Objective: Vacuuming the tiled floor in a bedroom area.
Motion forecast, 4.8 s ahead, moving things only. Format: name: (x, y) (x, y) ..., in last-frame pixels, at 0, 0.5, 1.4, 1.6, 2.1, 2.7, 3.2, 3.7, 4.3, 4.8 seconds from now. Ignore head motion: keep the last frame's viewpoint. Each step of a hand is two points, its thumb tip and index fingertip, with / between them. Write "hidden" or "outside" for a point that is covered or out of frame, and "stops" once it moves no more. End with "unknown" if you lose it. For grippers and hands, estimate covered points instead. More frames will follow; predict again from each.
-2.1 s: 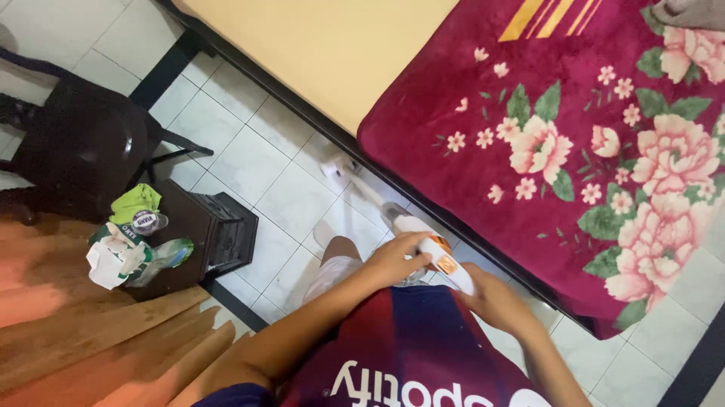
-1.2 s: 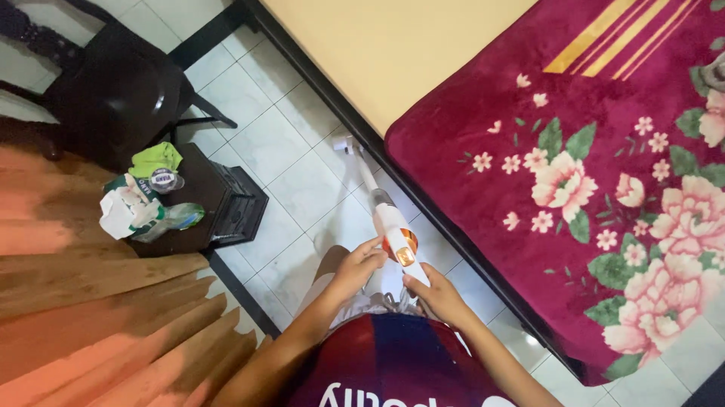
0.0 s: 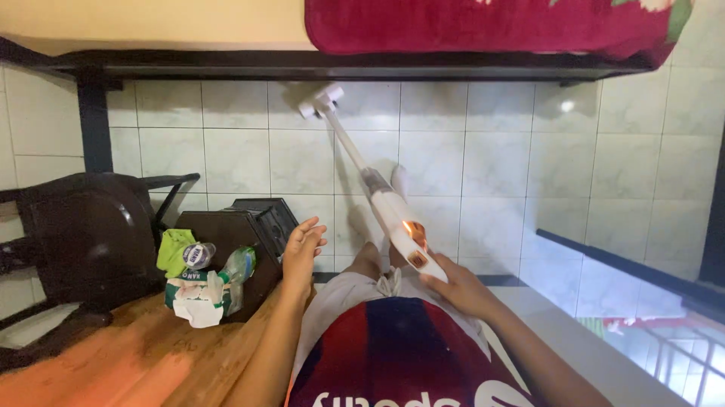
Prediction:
white stick vacuum cleaner: (384, 200) (380, 169) (355, 161) (367, 175) (370, 191) (366, 161) (384, 137) (380, 128) (364, 119) (371, 124)
left hand: (316, 233)/(315, 219) (297, 244)/(295, 229) (297, 244)/(294, 229) (294, 243)/(291, 228) (309, 241)/(307, 224) (310, 232)/(307, 216) (357, 191)/(353, 174) (352, 181)/(349, 165) (350, 171)/(345, 157) (354, 174)/(349, 161)
right hand: (423, 278)/(424, 262) (433, 232)/(435, 222) (394, 222)/(397, 216) (411, 240)/(416, 234) (415, 249)/(419, 246) (413, 216)/(424, 203) (440, 188)/(451, 171) (448, 180)/(452, 165) (418, 166)/(434, 151) (445, 170)/(448, 153)

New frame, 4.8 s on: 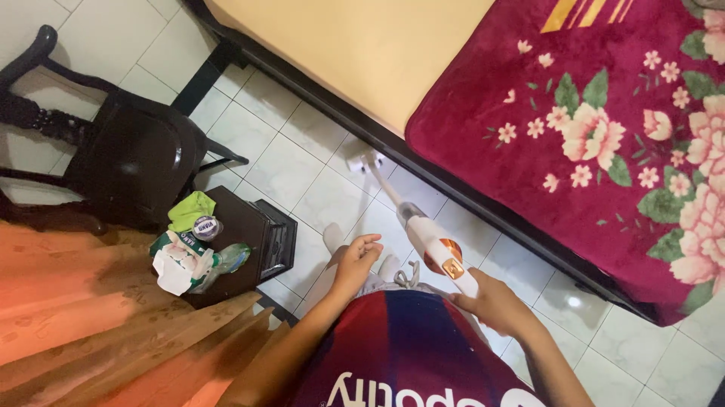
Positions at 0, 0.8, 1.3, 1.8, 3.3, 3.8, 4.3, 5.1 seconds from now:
white stick vacuum cleaner: (418, 226) (410, 211) (416, 237) (409, 231) (421, 234) (423, 233) (384, 203) (338, 154)
left hand: (379, 252)/(381, 239) (379, 253)/(382, 239) (377, 255)/(380, 242) (383, 254)/(386, 241) (377, 254)/(380, 241) (380, 254)/(383, 241) (382, 245)/(379, 226) (336, 195)/(334, 170)
right hand: (453, 299)/(462, 286) (438, 273)/(446, 267) (464, 308)/(464, 295) (448, 298)/(459, 290) (471, 295)/(479, 284) (472, 295)/(483, 287) (410, 268)/(418, 252) (357, 217)/(366, 200)

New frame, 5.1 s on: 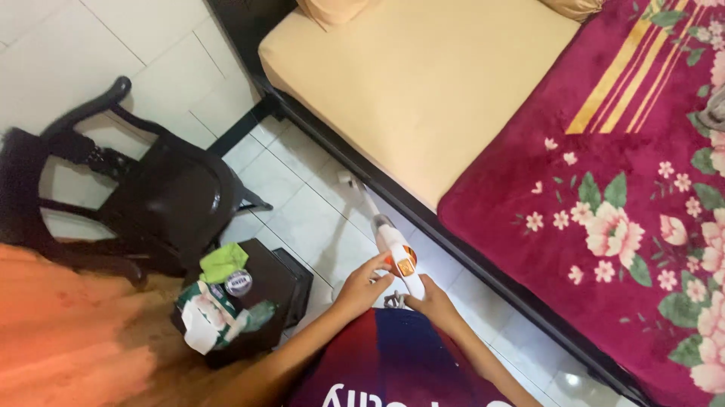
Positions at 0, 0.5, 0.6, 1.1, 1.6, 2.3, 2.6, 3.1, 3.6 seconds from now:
white stick vacuum cleaner: (389, 234) (388, 244) (388, 240) (381, 196) (378, 165) (414, 176) (407, 170) (368, 145) (351, 145)
left hand: (390, 280)/(388, 253) (364, 266)/(367, 244) (363, 262)/(367, 240) (369, 219)/(367, 199) (390, 209)/(384, 195) (402, 192)/(398, 182) (405, 190)/(401, 180) (394, 192)/(389, 182) (389, 198)/(383, 186)
right hand: (403, 300)/(410, 281) (423, 312)/(427, 296) (423, 307)/(429, 294) (424, 250)/(422, 240) (426, 208)/(423, 197) (488, 211)/(476, 199) (473, 206)/(463, 195) (413, 175)/(417, 167) (389, 180)/(389, 170)

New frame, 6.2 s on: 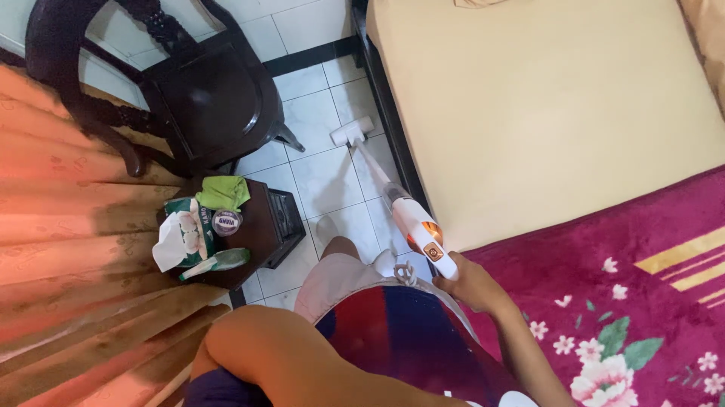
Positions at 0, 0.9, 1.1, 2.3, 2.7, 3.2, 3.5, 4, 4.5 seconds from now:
white stick vacuum cleaner: (404, 208) (426, 239) (412, 228) (415, 244) (384, 206) (370, 176) (371, 173) (410, 197) (382, 194)
left hand: outside (444, 280)/(444, 272) (438, 274)/(449, 253) (436, 269)/(442, 262) (403, 235)/(406, 218) (393, 203)/(392, 186) (398, 199)/(389, 180) (445, 213)/(438, 202) (427, 211)/(404, 195)
right hand: (431, 285)/(441, 270) (481, 316)/(488, 301) (458, 304)/(464, 294) (493, 334)/(479, 313) (453, 280)/(441, 258) (434, 235)/(428, 222) (440, 226)/(434, 213) (509, 231)/(488, 217) (471, 224)/(458, 216)

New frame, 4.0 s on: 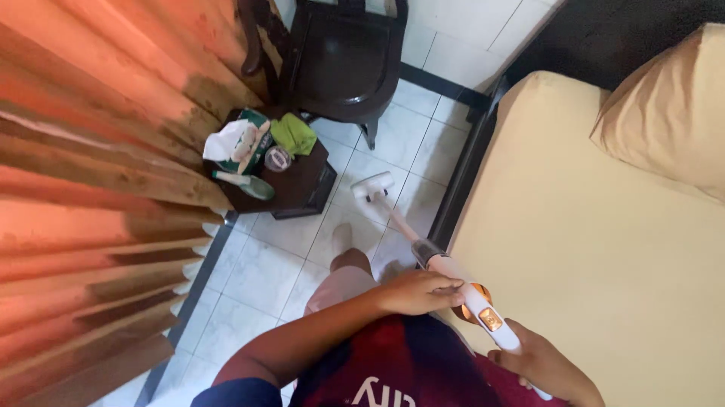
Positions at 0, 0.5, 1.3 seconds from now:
white stick vacuum cleaner: (437, 263) (416, 243) (378, 196)
left hand: (457, 301)/(455, 286) (443, 287)/(433, 257) (411, 258)/(395, 228)
right hand: (496, 359)/(487, 331) (468, 326)/(462, 310) (401, 253)/(406, 247)

